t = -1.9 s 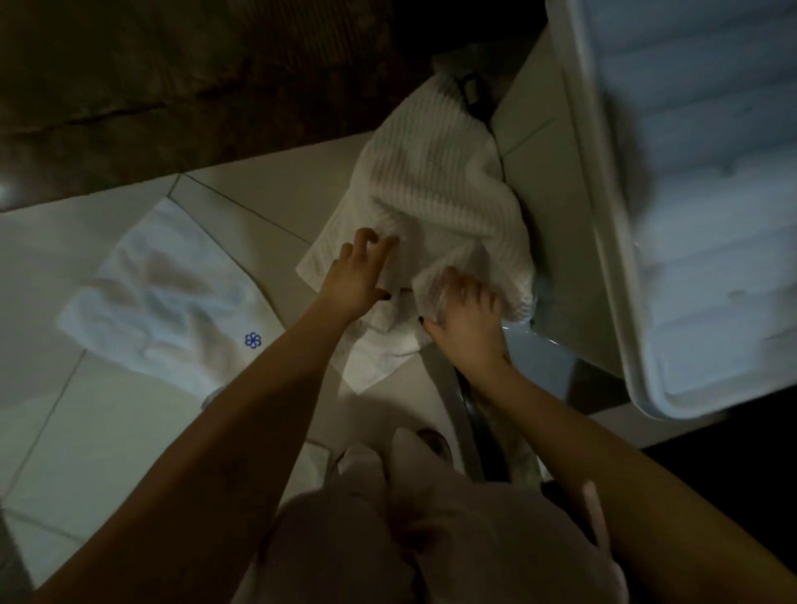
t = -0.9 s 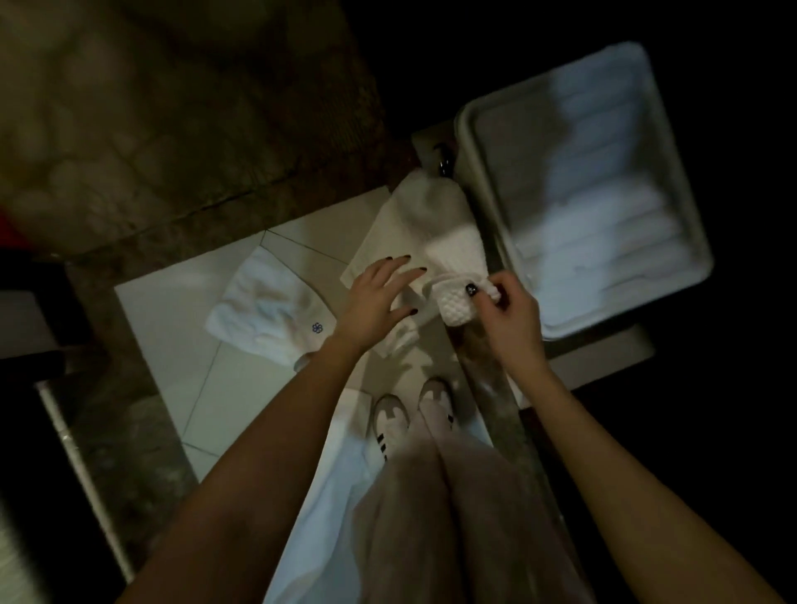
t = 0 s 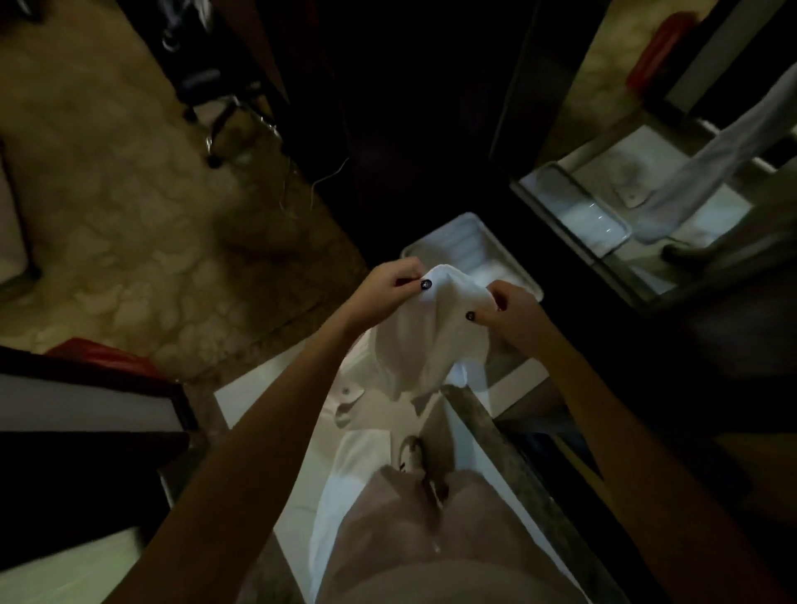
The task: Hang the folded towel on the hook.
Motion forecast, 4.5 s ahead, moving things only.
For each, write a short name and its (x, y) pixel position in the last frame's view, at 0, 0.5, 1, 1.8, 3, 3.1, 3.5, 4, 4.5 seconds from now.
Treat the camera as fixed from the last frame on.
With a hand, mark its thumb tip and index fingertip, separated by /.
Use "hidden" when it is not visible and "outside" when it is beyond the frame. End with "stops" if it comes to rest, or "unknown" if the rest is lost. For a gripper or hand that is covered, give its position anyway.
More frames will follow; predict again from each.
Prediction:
white waffle-textured towel: (423, 330) (535, 471) outside outside outside outside outside outside outside
left hand: (428, 284)/(425, 291) (564, 364)/(569, 374) outside outside unknown
right hand: (468, 314)/(479, 312) (667, 402)/(659, 371) outside unknown

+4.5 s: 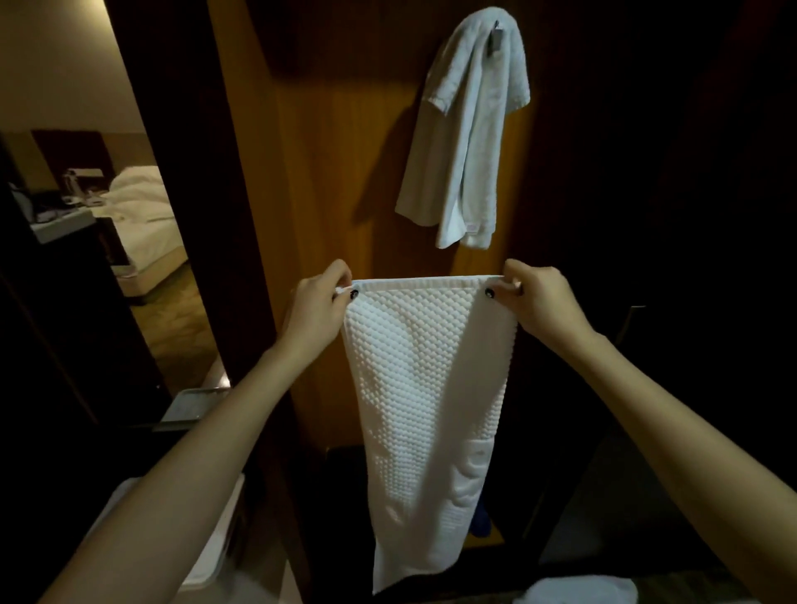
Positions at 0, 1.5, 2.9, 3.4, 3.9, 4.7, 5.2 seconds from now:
white waffle-textured towel: (427, 417) (412, 445) (445, 378) (420, 352) (428, 330) (484, 337) (470, 340)
left hand: (348, 288)/(348, 288) (417, 311)/(416, 296) (420, 262)/(404, 198) (420, 200)/(428, 178) (394, 270)/(375, 257) (469, 290)/(472, 282) (427, 288)/(424, 272)
right hand: (497, 286)/(514, 289) (424, 307)/(428, 299) (456, 211)/(461, 188) (446, 278)/(448, 230) (452, 221)/(450, 178) (522, 203)/(523, 160) (520, 201)/(512, 172)

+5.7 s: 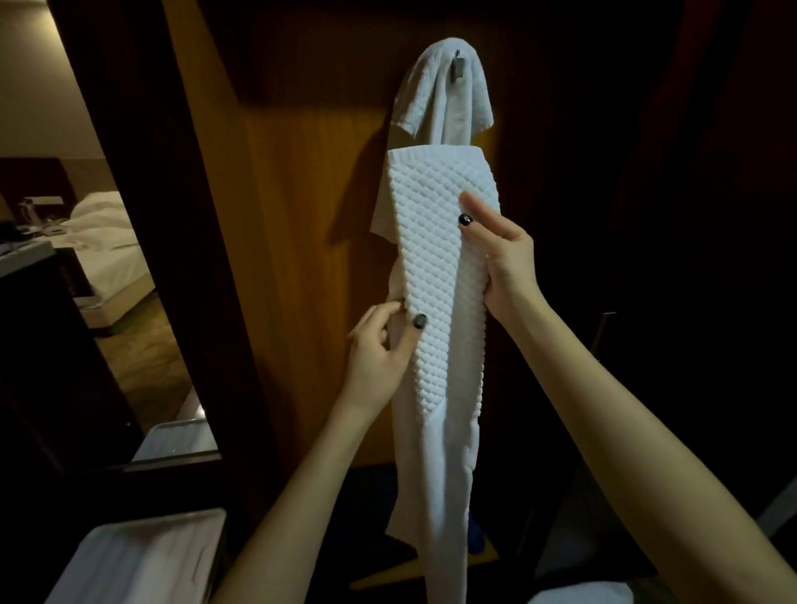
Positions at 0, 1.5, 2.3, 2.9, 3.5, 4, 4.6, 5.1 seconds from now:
white waffle-textured towel: (441, 361) (421, 397) (437, 373) (446, 368) (428, 355) (423, 346) (416, 405) (429, 371)
left hand: (424, 315)/(418, 305) (387, 271)/(381, 279) (408, 345)/(401, 337) (418, 330)/(425, 337) (379, 319)/(388, 300) (393, 323)/(376, 332) (410, 311)/(391, 315) (396, 289)/(376, 270)
right hand: (456, 226)/(459, 200) (442, 294)/(438, 271) (461, 240)/(456, 221) (463, 233)/(460, 205) (459, 215)/(456, 185) (446, 212)/(436, 192) (467, 282)/(477, 258) (444, 262)/(444, 230)

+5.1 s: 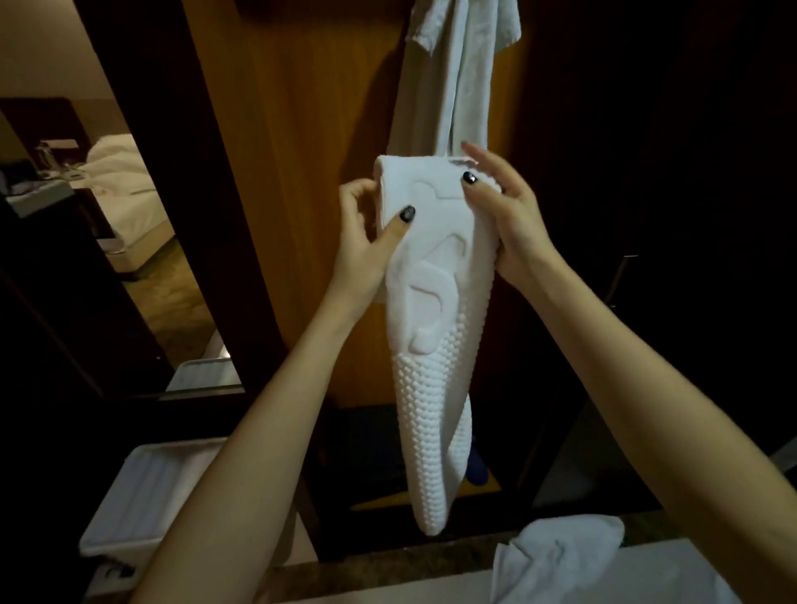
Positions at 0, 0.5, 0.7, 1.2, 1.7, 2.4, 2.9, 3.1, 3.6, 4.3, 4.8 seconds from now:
white waffle-textured towel: (436, 299) (442, 294) (446, 288) (452, 294) (468, 313) (489, 309) (456, 341) (454, 337) (452, 339) (460, 283) (467, 254)
left hand: (405, 214)/(385, 194) (430, 312)/(397, 276) (436, 338)/(408, 313) (399, 341)/(404, 326) (449, 363)/(445, 370) (447, 416)/(427, 423) (401, 403)/(389, 378) (388, 405)/(373, 376) (371, 422)/(365, 412) (454, 422)/(430, 411) (410, 366)/(386, 358)
right hand: (456, 185)/(457, 149) (473, 162)/(479, 125) (479, 155)/(486, 122) (502, 152)/(511, 129) (497, 161)/(502, 140) (529, 144)/(515, 151) (535, 200)/(529, 208) (553, 205)/(547, 213) (535, 203)/(536, 205) (509, 190)/(524, 176) (542, 157)/(559, 141)

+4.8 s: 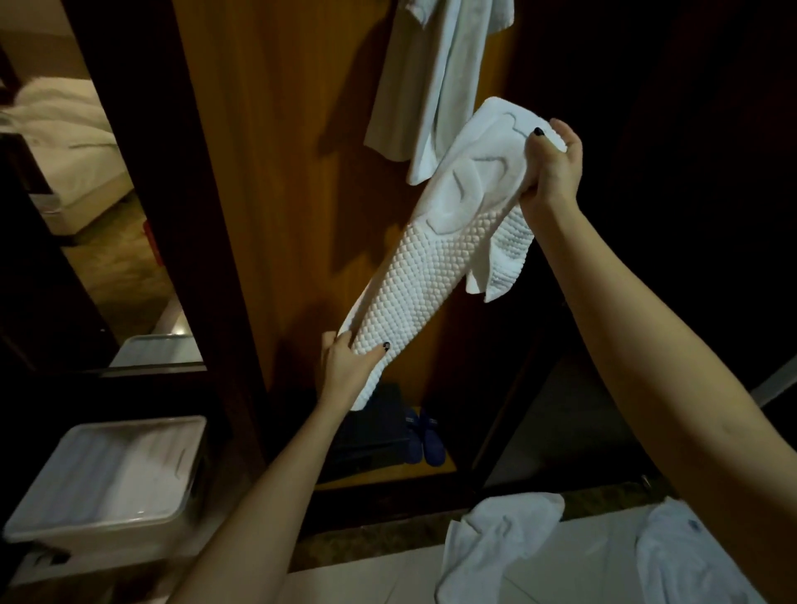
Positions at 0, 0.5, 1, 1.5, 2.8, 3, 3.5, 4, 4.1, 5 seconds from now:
white waffle-textured towel: (448, 237) (465, 192) (468, 220) (471, 211) outside outside outside outside outside outside
left hand: (384, 346)/(360, 338) (375, 300)/(358, 290) (346, 318)/(347, 314) (313, 298)/(316, 298) outside outside outside outside outside outside
right hand: (529, 145)/(545, 132) (559, 113)/(580, 94) (583, 121)/(601, 100) (587, 117)/(604, 96) outside outside outside outside outside outside

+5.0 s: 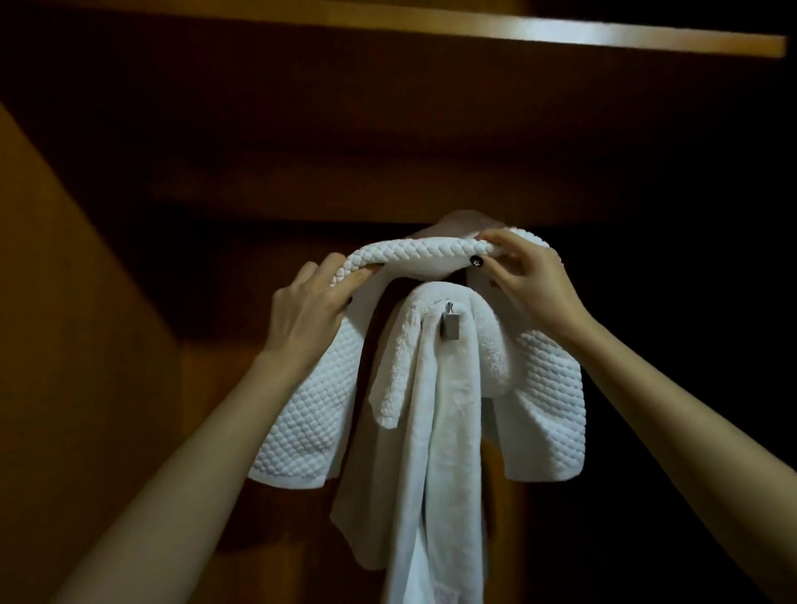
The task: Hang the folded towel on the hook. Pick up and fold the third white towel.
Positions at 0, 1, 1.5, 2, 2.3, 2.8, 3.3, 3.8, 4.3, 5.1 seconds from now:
white waffle-textured towel: (436, 253) (354, 396) (373, 386) (352, 355) (343, 387) (505, 449) (505, 484) (529, 570) hidden hidden
left hand: (341, 295)/(362, 266) (365, 319)/(383, 291) (370, 436)/(364, 398) (267, 402)/(276, 371) (280, 433)/(288, 404) (360, 480)/(369, 489) (362, 544)/(359, 510) outside unknown
right hand: (477, 259)/(473, 238) (516, 281)/(478, 295) (485, 451)/(499, 413) (558, 379)/(553, 374) (540, 375)/(535, 373) (498, 461)/(497, 435) (514, 543)/(513, 509) outside unknown

